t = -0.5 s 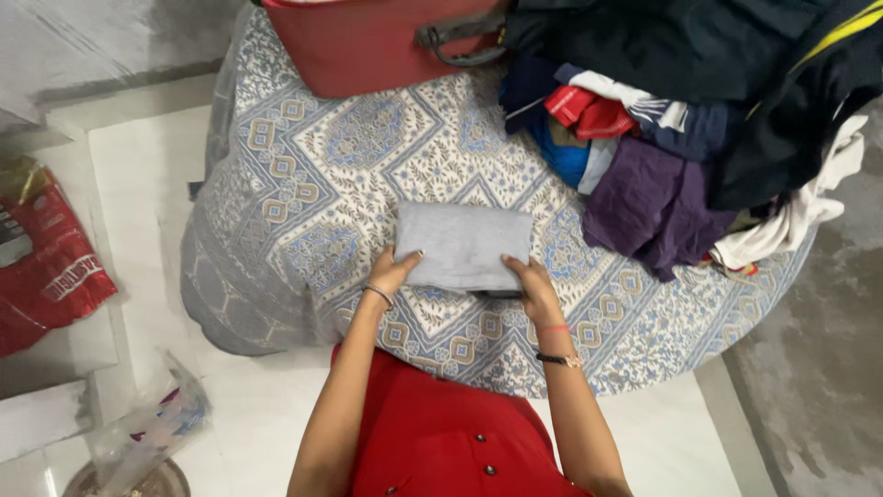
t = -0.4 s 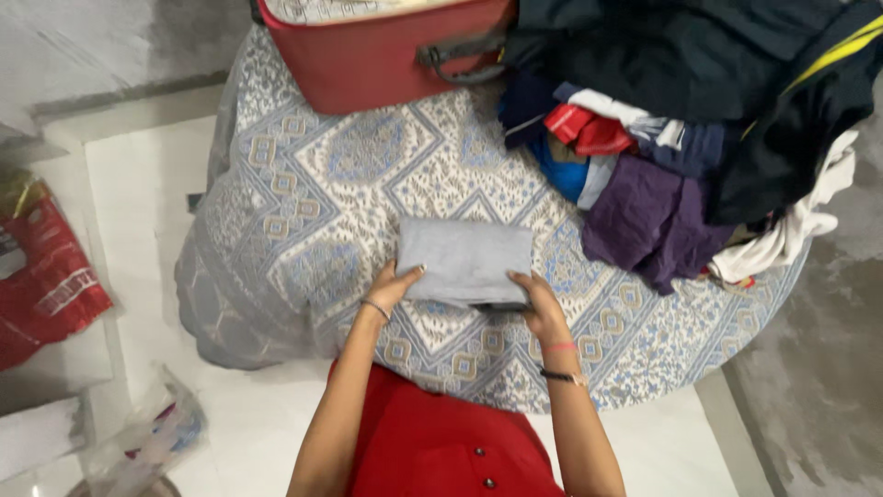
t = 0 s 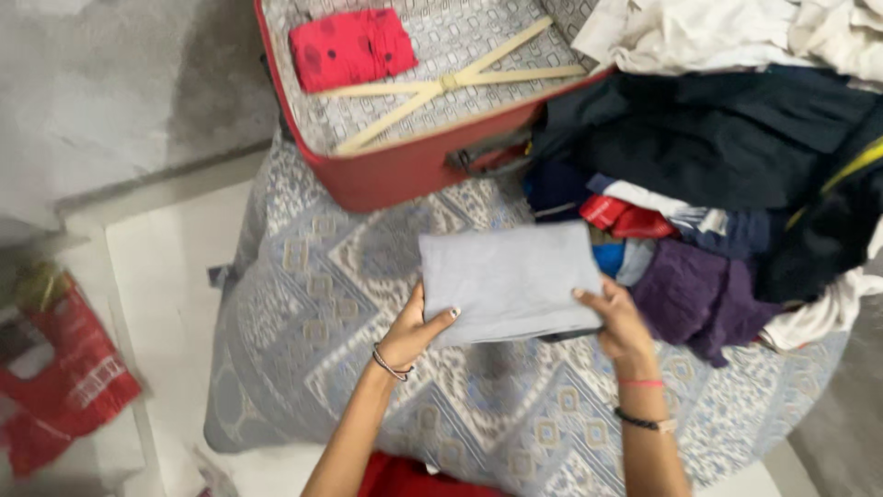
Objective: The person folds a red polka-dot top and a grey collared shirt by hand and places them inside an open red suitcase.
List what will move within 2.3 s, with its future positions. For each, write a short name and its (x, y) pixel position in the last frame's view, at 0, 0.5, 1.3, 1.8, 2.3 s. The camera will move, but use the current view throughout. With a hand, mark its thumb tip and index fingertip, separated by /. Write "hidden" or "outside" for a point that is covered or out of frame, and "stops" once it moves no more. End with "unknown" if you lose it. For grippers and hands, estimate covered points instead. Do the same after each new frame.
folded grey shirt: (509, 283) (461, 34) (455, 52) (447, 50) (451, 46)
left hand: (455, 313)/(443, 278) (412, 80)/(408, 47) (422, 97)/(414, 76) (435, 122)/(432, 82) (427, 116)/(426, 78)
right hand: (577, 295)/(574, 274) (541, 35)/(540, 27) (500, 60)/(491, 43) (473, 88)/(469, 58) (446, 117)/(439, 87)

